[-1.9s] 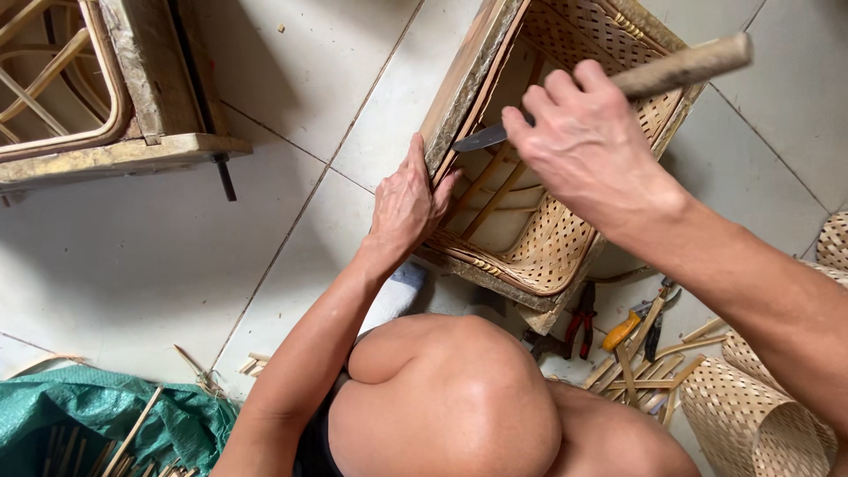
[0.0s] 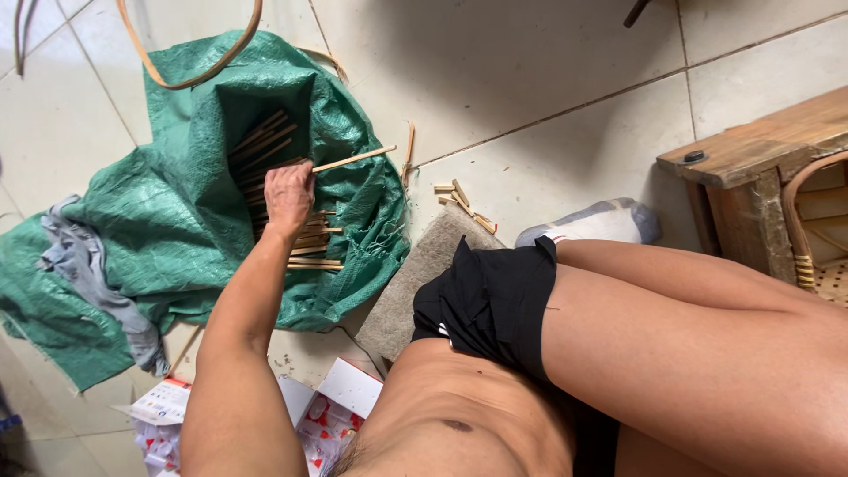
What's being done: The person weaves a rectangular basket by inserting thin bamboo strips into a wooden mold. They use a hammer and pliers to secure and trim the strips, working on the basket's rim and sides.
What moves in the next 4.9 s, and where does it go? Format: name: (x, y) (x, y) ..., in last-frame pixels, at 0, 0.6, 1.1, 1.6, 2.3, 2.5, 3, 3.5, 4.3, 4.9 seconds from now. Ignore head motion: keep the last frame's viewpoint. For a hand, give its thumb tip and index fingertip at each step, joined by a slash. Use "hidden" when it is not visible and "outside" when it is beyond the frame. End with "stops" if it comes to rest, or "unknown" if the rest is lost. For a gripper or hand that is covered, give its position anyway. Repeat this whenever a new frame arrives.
long bamboo strip: (325, 166) (675, 259) (741, 226) (763, 189) outside outside outside outside outside outside
left hand: (313, 174)/(310, 162) (722, 237)/(777, 210) (463, 193)/(470, 183) (407, 80)/(405, 59) outside outside unknown

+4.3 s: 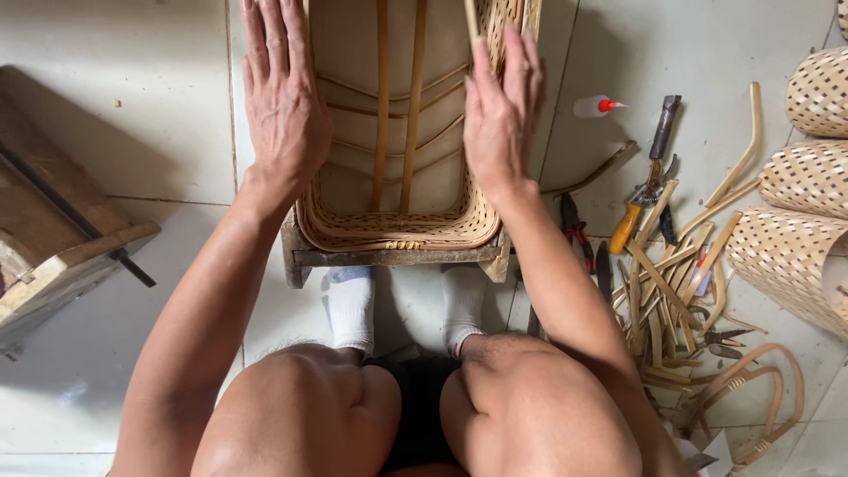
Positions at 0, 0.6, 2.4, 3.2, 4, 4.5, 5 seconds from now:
wooden mold with woven basket: (398, 126) (398, 126) (386, 110) (389, 115) (389, 127) (402, 131) (414, 134)
long bamboo strip: (395, 232) (403, 249) (406, 242) (397, 245) (402, 265) (410, 275) (431, 257)
left hand: (297, 87)/(283, 5) (319, 201)/(300, 158) outside outside outside (462, 0)/outside (306, 22)/(309, 5)
right hand: (473, 77)/(483, 37) (479, 95)/(491, 53) (476, 111)/(522, 52) (478, 34)/(490, 19) (499, 25)/(513, 15) (494, 21)/outside (329, 268)/(336, 248)

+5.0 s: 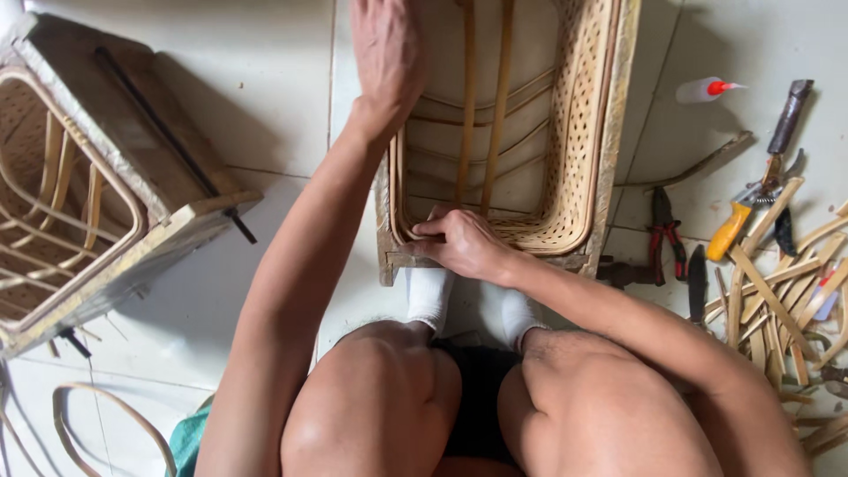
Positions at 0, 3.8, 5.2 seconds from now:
wooden mold with woven basket: (501, 119) (496, 110) (479, 101)
long bamboo strip: (510, 248) (497, 246) (481, 251)
left hand: (402, 6)/outside outside outside

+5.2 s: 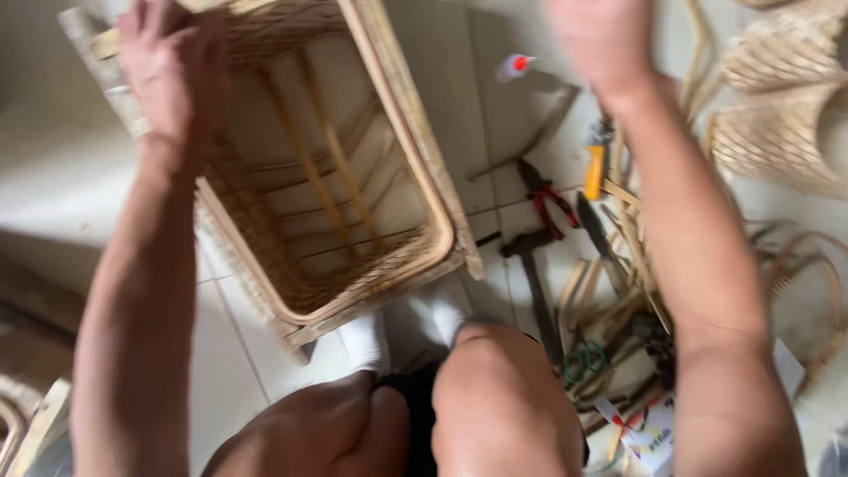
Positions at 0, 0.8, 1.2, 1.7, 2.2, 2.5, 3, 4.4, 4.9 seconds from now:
wooden mold with woven basket: (305, 159) (287, 169) (322, 163) (317, 160) (312, 156) stops
yellow and black pruning shears: (600, 152) (600, 152) (609, 179) (662, 222) (18, 164) (243, 106) (240, 100) (624, 132) (540, 117)
left hand: (212, 40)/(221, 44) (190, 51)/(200, 49) (221, 24)/(225, 28) unknown
right hand: (616, 0)/(623, 12) (587, 155)/(636, 124) (607, 200)/(656, 171) (694, 211)/(682, 187) (437, 136)/(429, 96) (318, 140)/(319, 120) (302, 129)/(305, 107) (623, 146)/(674, 124) (582, 89)/(596, 73)

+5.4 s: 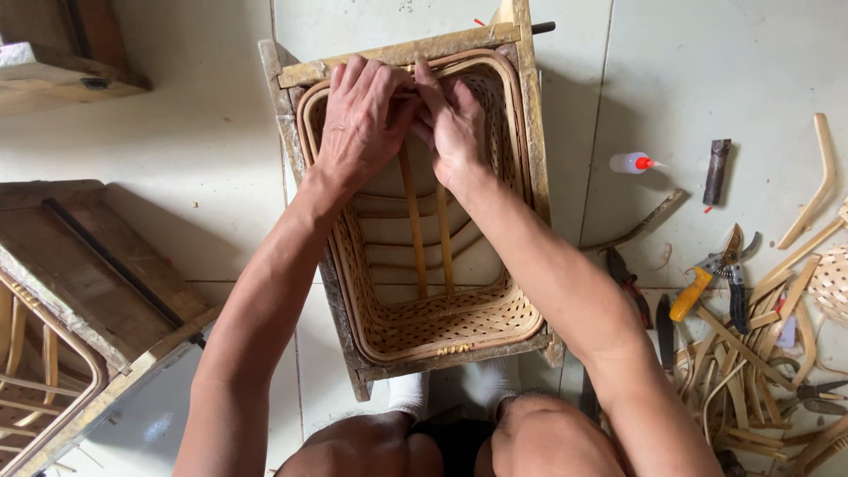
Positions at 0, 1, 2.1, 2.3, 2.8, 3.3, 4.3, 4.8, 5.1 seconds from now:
wooden mold with woven basket: (417, 205) (420, 203) (418, 199) (417, 202) (418, 205) (426, 192) (430, 231) (428, 222) (426, 221)
long bamboo strip: (450, 342) (454, 338) (454, 339) (454, 340) (452, 344) (477, 316) (529, 338) (537, 326) (543, 315)
left hand: (413, 99)/(405, 73) (416, 111)/(419, 100) (422, 116)/(417, 100) (426, 111)/(423, 98) (424, 104)/(416, 103) (407, 87)/(398, 95) (357, 166)/(357, 160) (351, 167)/(355, 155) (362, 161)/(354, 160)
right hand: (422, 72)/(420, 90) (433, 84)/(437, 88) (431, 86)/(436, 87) (430, 86)/(435, 88) (481, 121)/(509, 111) (495, 102)/(502, 78) (405, 64)/(409, 82) (399, 59)/(422, 74) (402, 73)/(440, 95)

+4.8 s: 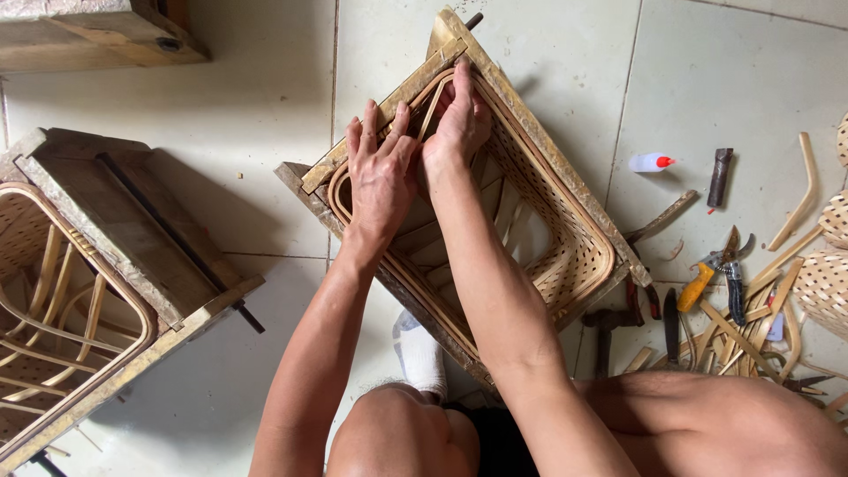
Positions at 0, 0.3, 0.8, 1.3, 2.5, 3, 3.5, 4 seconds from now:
wooden mold with woven basket: (466, 212) (465, 211) (450, 214) (447, 221) hidden hidden (440, 217) (441, 218)
long bamboo strip: (563, 311) (569, 302) (541, 312) (536, 314) hidden hidden (521, 310) (523, 308)
hammer: (604, 334) (604, 334) (604, 334) (604, 334) (598, 336) (627, 358) (569, 324) (614, 300)
left hand: (407, 152)/(412, 141) (420, 147)/(412, 146) (405, 138)/(399, 145) (409, 151)/(400, 154) unknown
right hand: (463, 63)/(469, 82) (464, 75)/(482, 103) (606, 262)/(593, 256) (587, 264)/(595, 260) (602, 366)/(617, 350) (625, 367)/(627, 335) (599, 349)/(595, 324) (630, 327)/(632, 305)

